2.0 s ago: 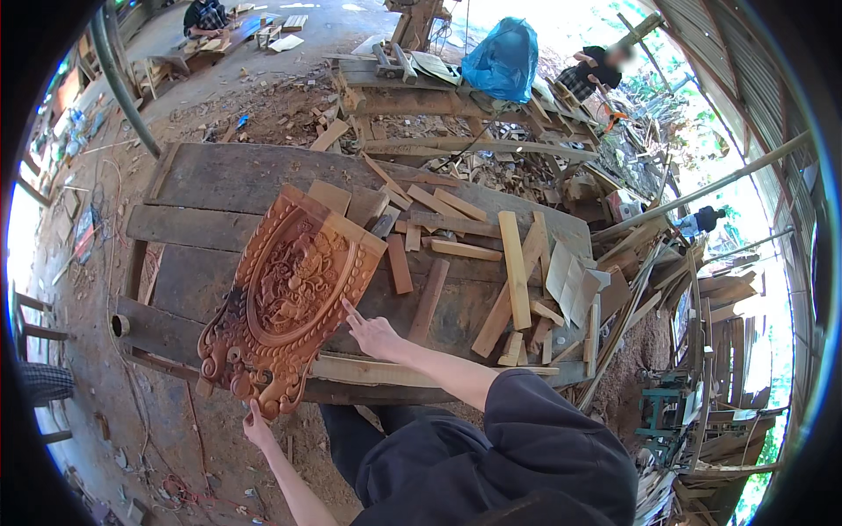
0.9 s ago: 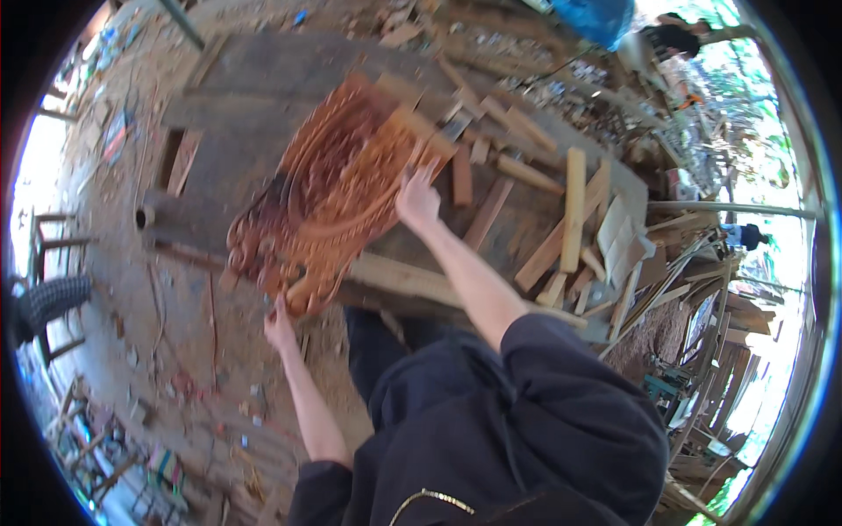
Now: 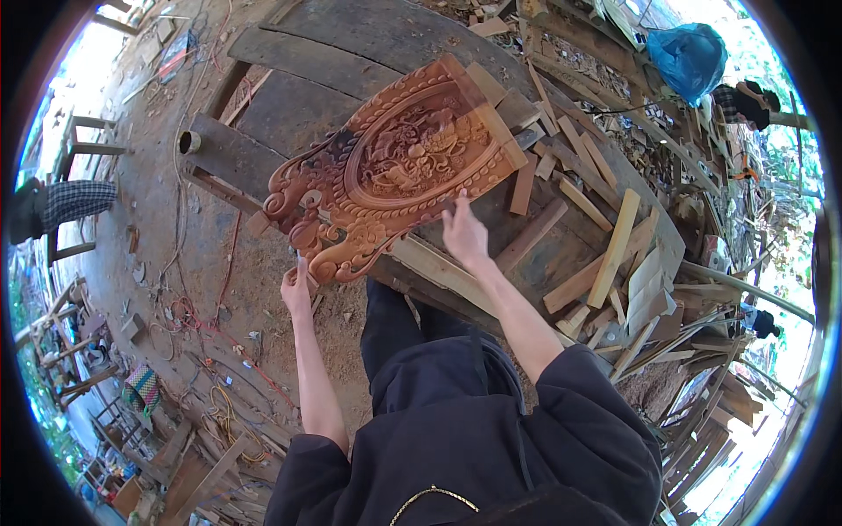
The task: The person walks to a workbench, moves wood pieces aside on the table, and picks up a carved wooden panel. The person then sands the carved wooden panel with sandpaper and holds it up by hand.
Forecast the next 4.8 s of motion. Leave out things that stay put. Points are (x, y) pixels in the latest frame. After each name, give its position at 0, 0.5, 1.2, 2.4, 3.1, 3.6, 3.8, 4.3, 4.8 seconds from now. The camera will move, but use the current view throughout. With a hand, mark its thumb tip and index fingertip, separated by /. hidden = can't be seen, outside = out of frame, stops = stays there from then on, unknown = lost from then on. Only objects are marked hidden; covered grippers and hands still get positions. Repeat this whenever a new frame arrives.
carved wooden panel: (392, 171) (379, 174) (332, 295) (360, 350) (349, 352) stops
small dark sandpaper piece: hidden (522, 146) (492, 252) (497, 291) (423, 258) (475, 315) (432, 272) (486, 325) (429, 267)
left hand: (304, 259)/(302, 268) (272, 263)/(281, 279) (159, 436)/(164, 417) (136, 445)/(149, 414) (123, 419)/(136, 395) (123, 411)/(134, 396) (123, 415)/(132, 397) (130, 418)/(139, 401) (135, 426)/(142, 405)
right hand: (451, 210)/(463, 202) (514, 148)/(525, 145) (488, 258)/(496, 255) (500, 297)/(498, 281) (428, 265)/(422, 255) (482, 318)/(472, 307) (439, 275)/(432, 262) (495, 329)/(484, 312) (437, 273)/(431, 260)

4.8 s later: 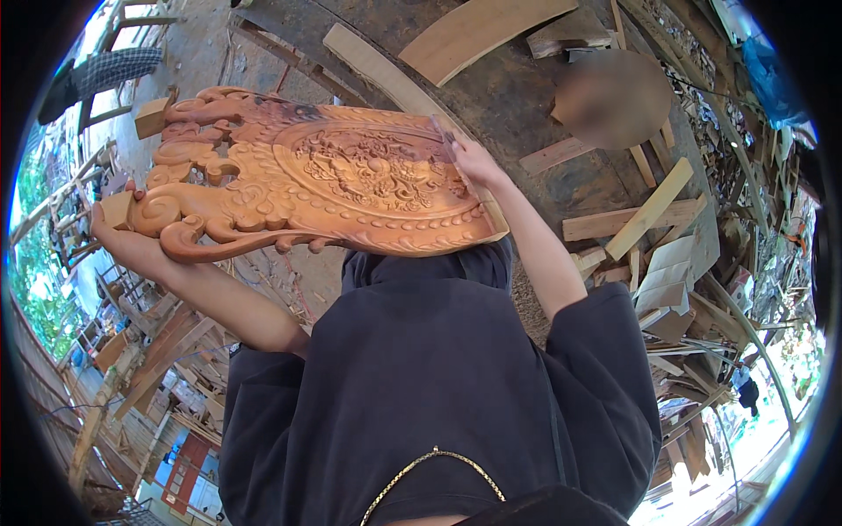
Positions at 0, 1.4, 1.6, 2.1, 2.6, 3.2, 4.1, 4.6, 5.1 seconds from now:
carved wooden panel: (326, 175) (324, 178) (320, 177) (293, 177) (280, 162) (276, 154) (297, 144) (290, 145) (281, 143)
left hand: (96, 209)/(111, 194) (100, 208)/(118, 194) (107, 209)/(128, 191) (123, 181)/(131, 170) (136, 130)/(145, 123) (114, 95)/(124, 87) (118, 98)/(136, 86) (122, 92)/(138, 85) (127, 107)/(139, 92)
right hand: (455, 146)/(455, 134) (457, 143)/(453, 129) (453, 133)/(449, 124) (482, 189)/(479, 166) (453, 173)/(452, 154) (441, 128)/(452, 119) (433, 119)/(448, 112) (440, 133)/(448, 124) (434, 110)/(455, 108)

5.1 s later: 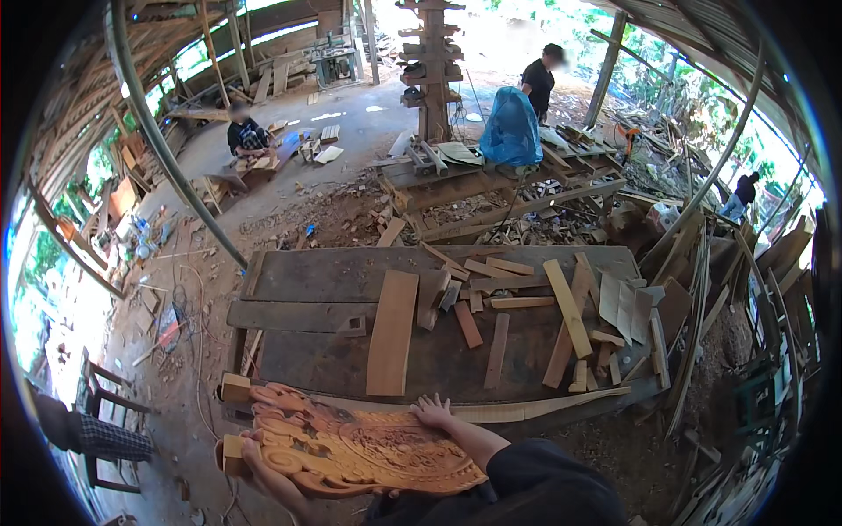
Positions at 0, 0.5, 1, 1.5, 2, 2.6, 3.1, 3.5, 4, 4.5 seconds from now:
left hand: (243, 445)/(240, 440) (245, 454)/(246, 446) (248, 466)/(244, 458) (250, 472)/(248, 464) (248, 471)/(243, 461) stops
right hand: (412, 407)/(421, 398) (417, 411)/(421, 400) (414, 414)/(421, 402) (412, 414)/(416, 406) (429, 420)/(426, 407) unknown

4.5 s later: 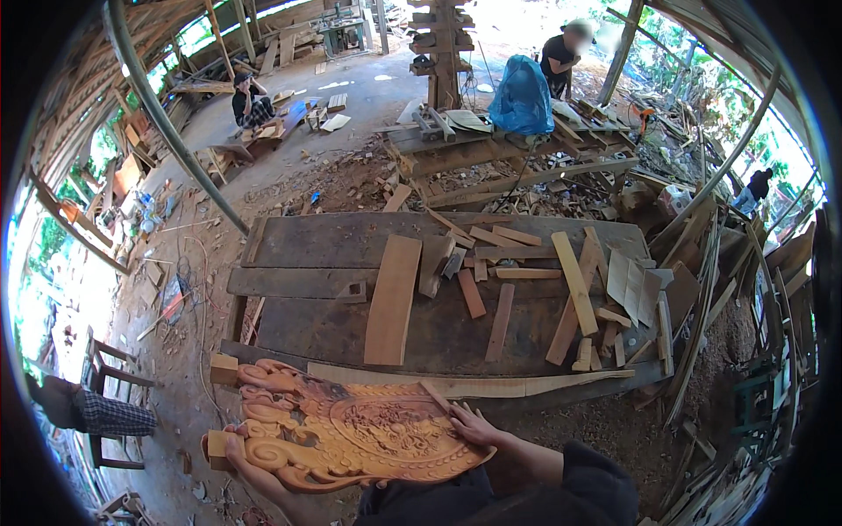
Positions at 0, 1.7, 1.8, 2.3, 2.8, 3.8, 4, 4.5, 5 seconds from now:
carved wooden panel: (350, 429) (349, 426) (348, 428) (340, 428) (332, 439) (326, 441) (339, 439) stops
right hand: (451, 420)/(451, 406) (422, 383)/(424, 372) (421, 386)/(422, 373) (440, 408)/(437, 392) (432, 396)/(425, 382) (456, 418)/(450, 401) (450, 414)/(445, 397) (446, 412)/(442, 396) (425, 389)/(422, 376)

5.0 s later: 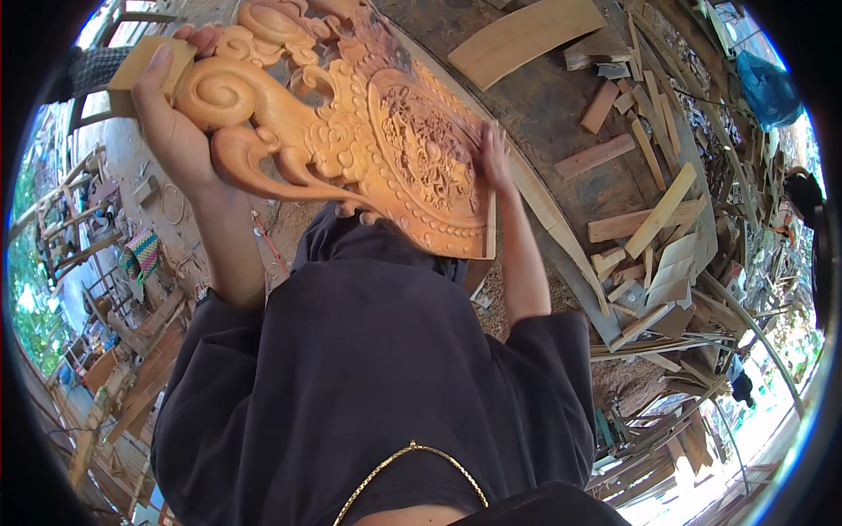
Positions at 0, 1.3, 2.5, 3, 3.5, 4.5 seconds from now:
left hand: (158, 59)/(186, 35) (172, 65)/(194, 47) (182, 68)/(178, 59) (176, 67)/(190, 56) stops
right hand: (485, 136)/(491, 121) (499, 169)/(499, 163) (489, 129)/(493, 123) (486, 134)/(495, 127) (487, 132)/(493, 121) (486, 132)/(489, 120)

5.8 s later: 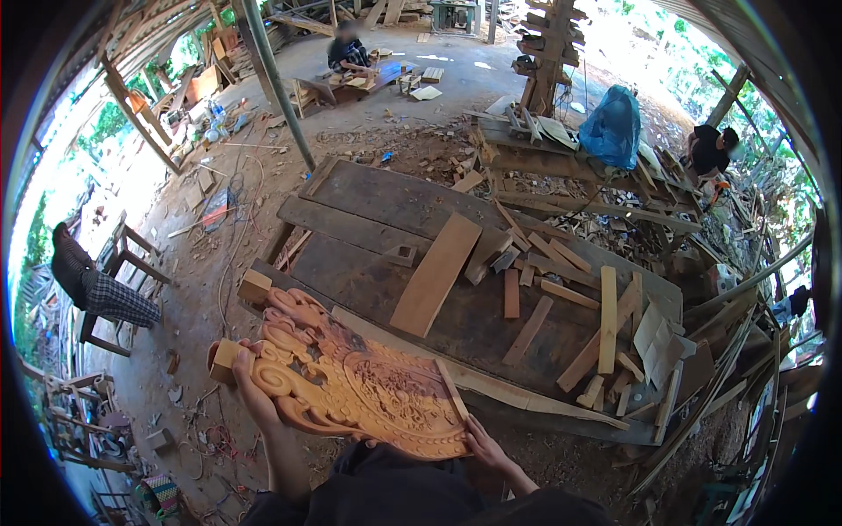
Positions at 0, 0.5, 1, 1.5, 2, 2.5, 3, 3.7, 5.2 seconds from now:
right hand: (468, 434)/(469, 416) (461, 422)/(462, 407) (446, 391)/(449, 377) (438, 370)/(441, 359) (436, 362)/(437, 354) (433, 358)/(437, 351) (434, 359)/(435, 353) (435, 361)/(435, 353) (434, 367)/(438, 357)

